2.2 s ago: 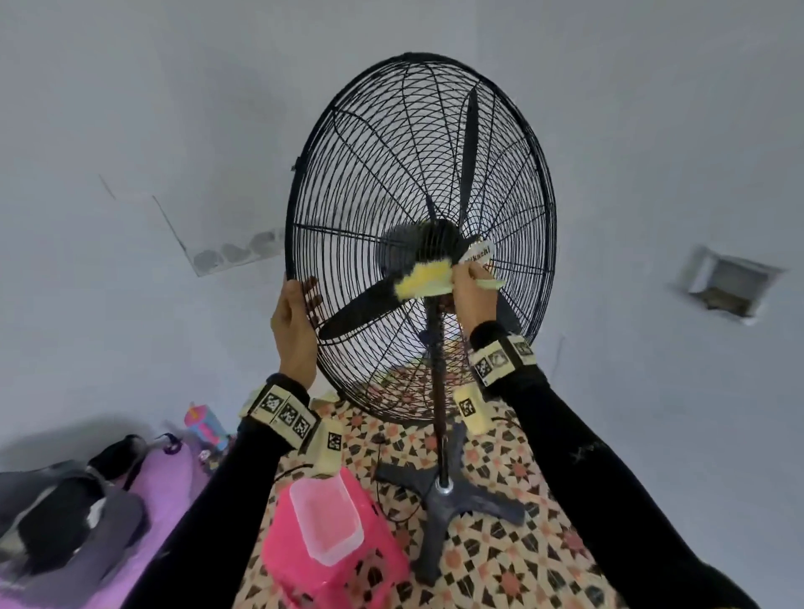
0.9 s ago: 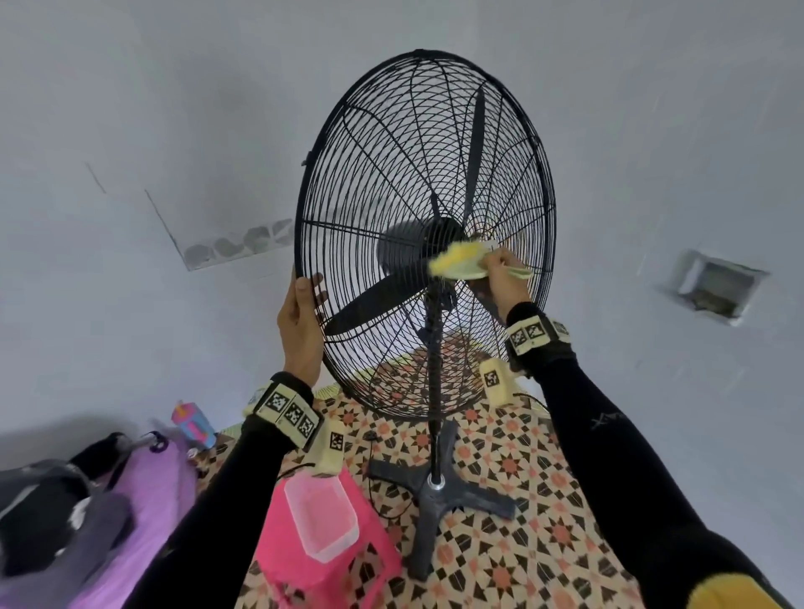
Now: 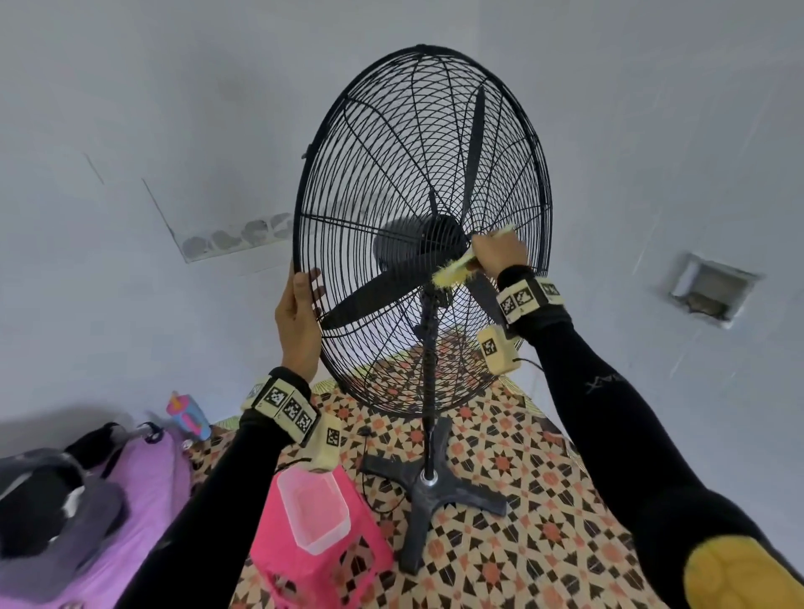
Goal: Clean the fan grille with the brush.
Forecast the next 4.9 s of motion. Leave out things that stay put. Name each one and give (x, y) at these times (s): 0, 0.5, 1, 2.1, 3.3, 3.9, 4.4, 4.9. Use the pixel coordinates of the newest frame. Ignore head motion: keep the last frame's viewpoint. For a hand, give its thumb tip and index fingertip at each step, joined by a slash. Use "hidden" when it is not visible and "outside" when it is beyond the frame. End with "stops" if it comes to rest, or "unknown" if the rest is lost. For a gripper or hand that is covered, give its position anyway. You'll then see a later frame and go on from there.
yellow hand brush: (460, 269) (452, 244) (459, 263) (428, 301) (406, 320) (299, 364) (350, 355) (364, 345)
left hand: (298, 277)/(307, 267) (296, 275)/(306, 266) (298, 276)/(307, 266) (299, 277)/(318, 266) (321, 290)/(324, 265) (323, 296)/(326, 284) stops
right hand: (476, 240)/(477, 256) (472, 218)/(473, 228) (477, 235)/(476, 242) (448, 285)/(451, 293) (428, 311)/(426, 324) (276, 378)/(293, 385) (348, 359)/(345, 362) (370, 350)/(361, 360)

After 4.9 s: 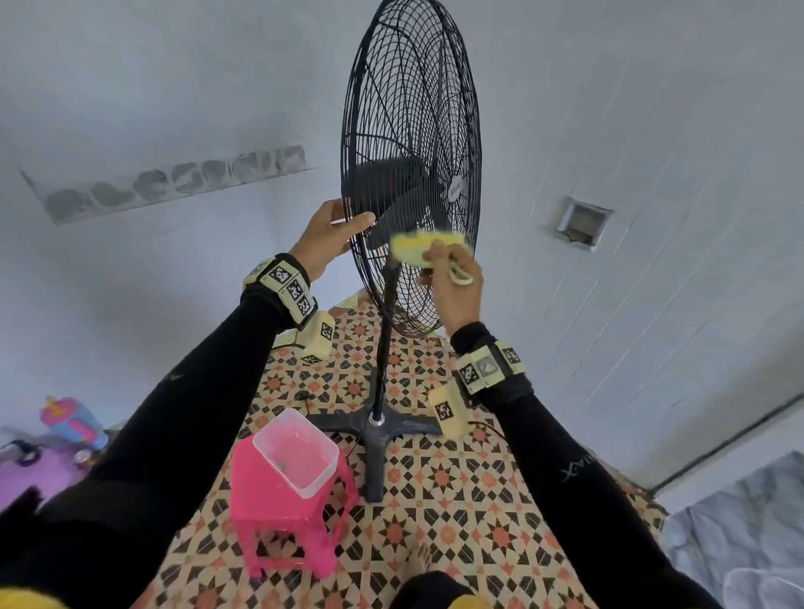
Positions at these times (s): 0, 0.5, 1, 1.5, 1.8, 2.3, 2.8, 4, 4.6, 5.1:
yellow hand brush: (428, 249) (414, 240) (446, 223) (421, 326) (397, 273) (413, 282) (418, 296) (433, 250) (446, 291) (451, 278)
left hand: (371, 215)/(358, 209) (368, 213)/(354, 206) (368, 215)/(359, 206) (367, 216)/(362, 225) (374, 214)/(367, 225) (365, 215)/(361, 225) (359, 215)/(352, 241) (358, 217)/(362, 234) (362, 226)/(383, 239) (358, 225)/(375, 250)
right hand: (435, 252)/(425, 263) (435, 233)/(426, 247) (461, 215)/(454, 228) (428, 361)/(418, 358) (404, 313)/(395, 309) (417, 317)/(412, 320) (425, 316)/(419, 313) (443, 250)/(452, 245) (450, 277)/(452, 273) (458, 267)/(458, 263)

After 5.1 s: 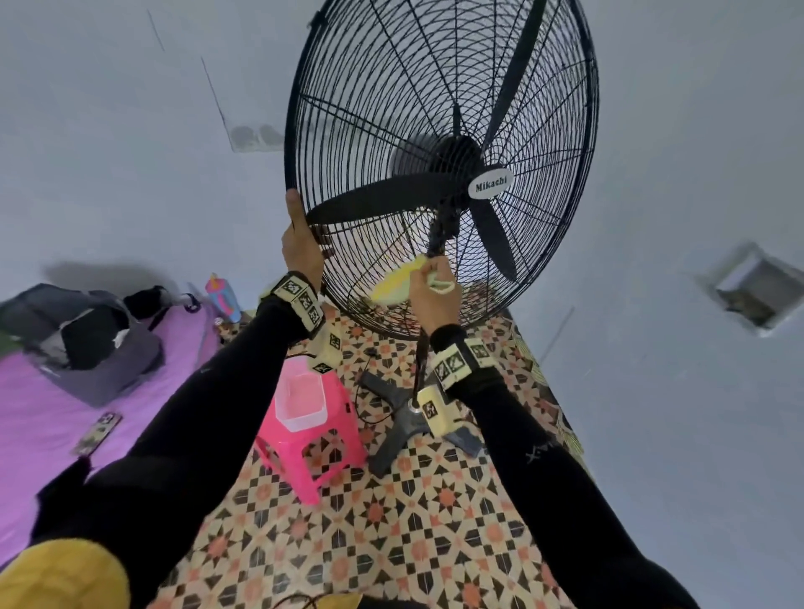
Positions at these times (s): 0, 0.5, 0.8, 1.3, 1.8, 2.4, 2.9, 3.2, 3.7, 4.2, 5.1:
yellow hand brush: (401, 284) (409, 231) (427, 265) (410, 224) (422, 262) (442, 207) (454, 222) (458, 220) (476, 223) (491, 185) (478, 182)
right hand: (416, 274)/(419, 270) (425, 237)/(428, 228) (447, 250)/(448, 249) (435, 211)/(436, 209) (439, 237)/(441, 237) (461, 214)/(469, 214) (466, 226)/(474, 222) (472, 225)/(476, 219) (498, 213)/(499, 212) (509, 194)/(515, 186) (499, 174)/(504, 166)

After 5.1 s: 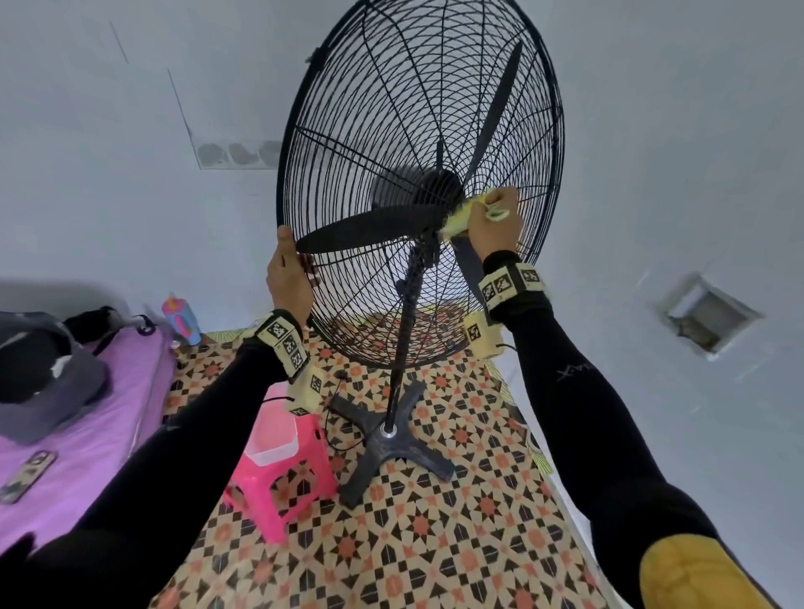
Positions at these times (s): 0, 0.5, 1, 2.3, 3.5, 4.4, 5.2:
yellow hand brush: (462, 217) (475, 255) (476, 242) (477, 245) (419, 306) (390, 338) (393, 356)
left hand: (278, 226)/(311, 254) (275, 231)/(294, 252) (283, 233)/(314, 262) (278, 235)/(307, 261) (281, 238)/(307, 257) (279, 250)/(310, 257) (360, 310)/(333, 280)
right hand: (482, 211)/(487, 204) (491, 250)/(501, 239) (487, 246)/(503, 232) (497, 239)/(503, 240) (444, 289)/(448, 284) (416, 327)/(422, 321) (408, 374)/(431, 361)

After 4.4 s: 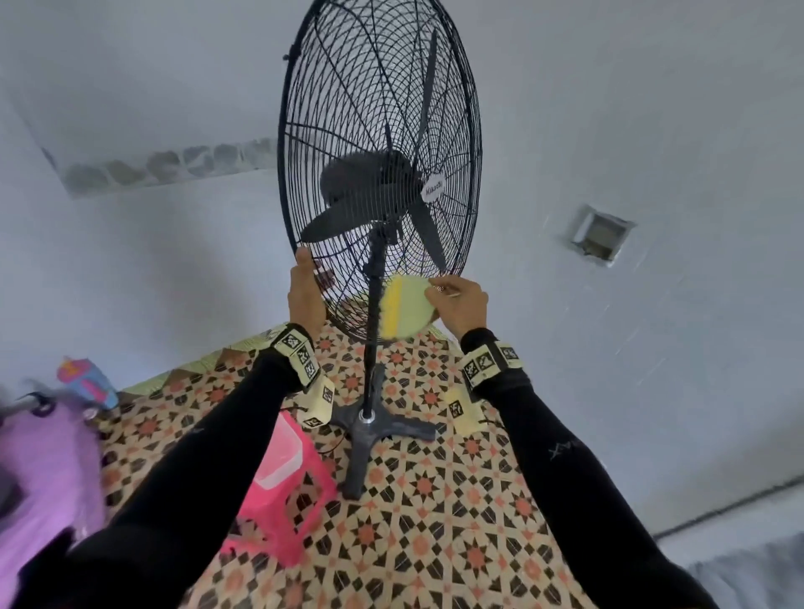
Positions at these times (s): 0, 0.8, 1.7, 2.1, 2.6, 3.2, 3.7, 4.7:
yellow hand brush: (408, 305) (418, 319) (378, 347) (392, 333) (420, 347) (382, 335) (384, 336) (409, 328)
left hand: (296, 247)/(306, 253) (383, 286)/(338, 268) (367, 288)/(329, 270) (366, 286)/(329, 271) (367, 288)/(333, 274) (367, 293)/(330, 275) (365, 291)/(328, 275) (368, 295)/(347, 306)
right hand: (431, 288)/(432, 283) (438, 328)/(451, 313) (387, 352)/(390, 350) (402, 342)/(405, 344) (407, 367)/(418, 368) (383, 347)/(380, 346) (397, 349)/(393, 348) (412, 330)/(425, 308)

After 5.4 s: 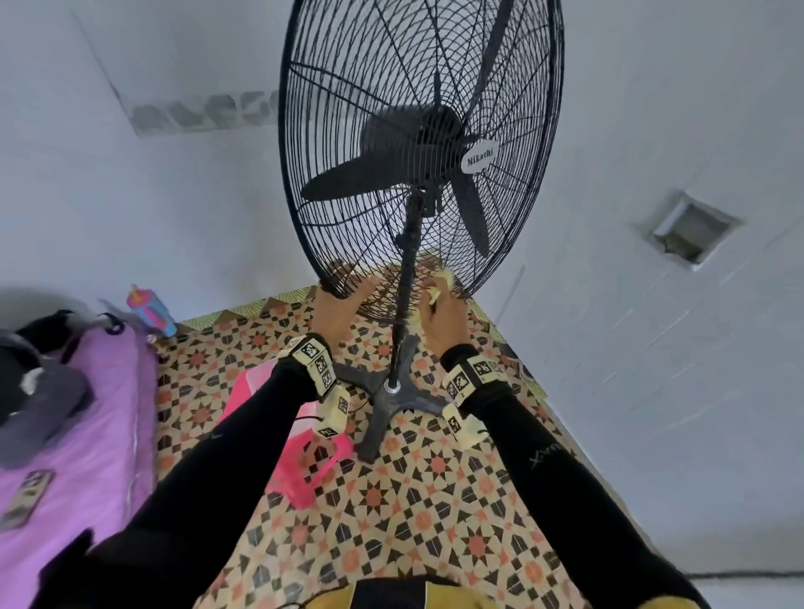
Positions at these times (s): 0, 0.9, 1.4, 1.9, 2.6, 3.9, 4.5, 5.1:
yellow hand brush: (436, 289) (424, 282) (448, 282) (443, 274) (450, 260) (451, 236) (463, 237) (473, 213)
left hand: (379, 274)/(355, 273) (376, 277)/(329, 293) (383, 276)/(335, 289) (381, 280)/(324, 296) (378, 281)/(340, 311) (374, 279)/(328, 289) (376, 279)/(331, 280) (377, 280)/(341, 278)
right hand: (426, 289)/(425, 283) (424, 295)/(426, 303) (439, 280)/(439, 286) (436, 284)/(438, 289) (437, 272)/(440, 278) (453, 234)/(469, 201) (467, 225)/(481, 200) (476, 209)/(486, 185)

